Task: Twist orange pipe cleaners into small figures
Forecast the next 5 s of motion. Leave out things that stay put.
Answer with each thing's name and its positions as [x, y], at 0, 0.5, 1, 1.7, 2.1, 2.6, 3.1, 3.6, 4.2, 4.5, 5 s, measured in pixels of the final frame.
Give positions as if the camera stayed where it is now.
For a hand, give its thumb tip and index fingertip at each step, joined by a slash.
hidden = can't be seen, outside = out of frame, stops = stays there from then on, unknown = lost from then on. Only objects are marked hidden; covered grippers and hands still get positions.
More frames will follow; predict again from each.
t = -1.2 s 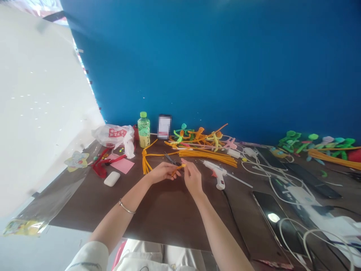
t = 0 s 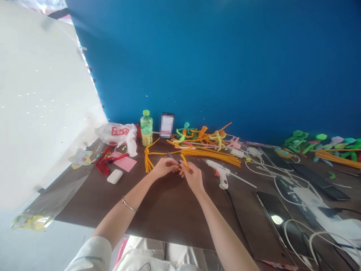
short orange pipe cleaner piece: [184, 161] [183, 171] [177, 170] [178, 169] [180, 170] [180, 170] [187, 167] stops
left hand: [178, 167]/[178, 165] [176, 160]/[175, 158] [179, 162]/[179, 159] [181, 164]/[179, 163] [180, 164]/[177, 163] [182, 165]/[180, 165] [186, 170]/[189, 171] [179, 172]/[185, 161] [185, 169]/[185, 175] [187, 170]/[187, 172] [182, 163]/[184, 170]
right hand: [182, 164]/[180, 160] [186, 163]/[188, 157] [183, 163]/[182, 162] [182, 164]/[181, 163] [182, 166]/[180, 163] [184, 165]/[184, 164] [192, 161]/[193, 161] [188, 162]/[189, 162] [189, 162]/[190, 161] [189, 161]/[191, 161] [193, 160]/[194, 161]

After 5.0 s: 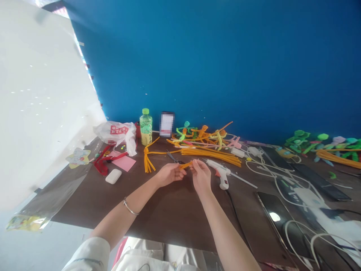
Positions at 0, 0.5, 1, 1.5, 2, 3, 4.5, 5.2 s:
short orange pipe cleaner piece: [187, 165] [187, 164] [187, 164] [186, 166] [185, 166] [185, 165] [181, 163] [178, 179]
left hand: [182, 163]/[183, 170] [183, 167]/[184, 166] [182, 171]/[182, 171] [181, 170]/[179, 173] [181, 168]/[177, 171] [178, 168]/[181, 165] [151, 153]/[146, 151] unknown
right hand: [193, 160]/[194, 161] [194, 160]/[196, 160] [194, 160]/[194, 160] [192, 161]/[193, 161] [191, 160]/[191, 161] [190, 160]/[191, 161] [178, 166]/[180, 167] [191, 164]/[191, 164]

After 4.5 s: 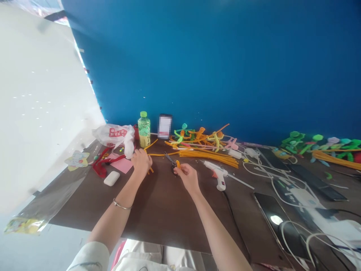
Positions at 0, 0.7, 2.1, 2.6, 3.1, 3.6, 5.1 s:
orange pipe cleaner figure: [145, 153] hidden [174, 106] [162, 148] [167, 151] stops
short orange pipe cleaner piece: [178, 164] [175, 180] stops
white hot glue gun: [218, 172] [218, 172] [223, 158] [229, 159] [190, 159] [187, 158] [186, 159]
right hand: [175, 167]/[178, 168] [188, 166]/[189, 166] [213, 160]/[216, 164] [214, 159]/[217, 163] [183, 164]/[190, 166] [183, 165]/[188, 164] [184, 165]/[186, 165]

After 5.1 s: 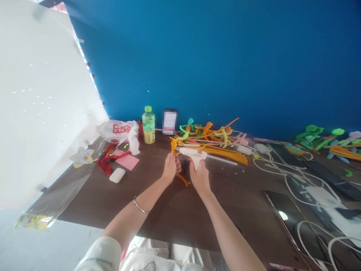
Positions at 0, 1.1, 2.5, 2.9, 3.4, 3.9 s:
orange pipe cleaner figure: [174, 148] [163, 143] [180, 149] [179, 149] [182, 150] [185, 151]
short orange pipe cleaner piece: [183, 179] [182, 178] [189, 159] [190, 159] [187, 161] [186, 159]
white hot glue gun: [195, 156] [222, 168] stops
left hand: [174, 151]/[176, 158] [164, 145]/[167, 152] [179, 153]/[180, 162] [178, 153]/[179, 162] [181, 155]/[181, 164] [182, 157]/[183, 164]
right hand: [192, 163]/[194, 162] [186, 174]/[190, 174] [189, 160]/[186, 159] [191, 160]/[188, 159] [186, 162]/[184, 163] [185, 162]/[184, 163]

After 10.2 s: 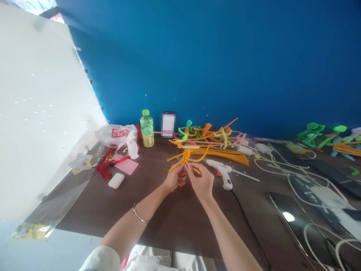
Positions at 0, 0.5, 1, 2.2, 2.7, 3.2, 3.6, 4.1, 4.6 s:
orange pipe cleaner figure: [186, 157] [181, 156] [184, 156] [177, 152] [168, 149] [176, 151] [179, 152] [180, 153] [183, 155]
left hand: [185, 162]/[181, 172] [181, 161]/[179, 170] [182, 161]/[179, 171] [178, 158]/[178, 162] [172, 152]/[174, 156] [178, 156]/[180, 161] [181, 157]/[181, 163] [182, 157]/[180, 165] [185, 160]/[185, 166]
right hand: [190, 166]/[188, 165] [201, 170]/[196, 167] [198, 165]/[196, 165] [200, 165]/[196, 162] [195, 166]/[190, 164] [192, 166]/[197, 149] [195, 161]/[200, 149] [191, 165]/[197, 151] [186, 167]/[185, 160]

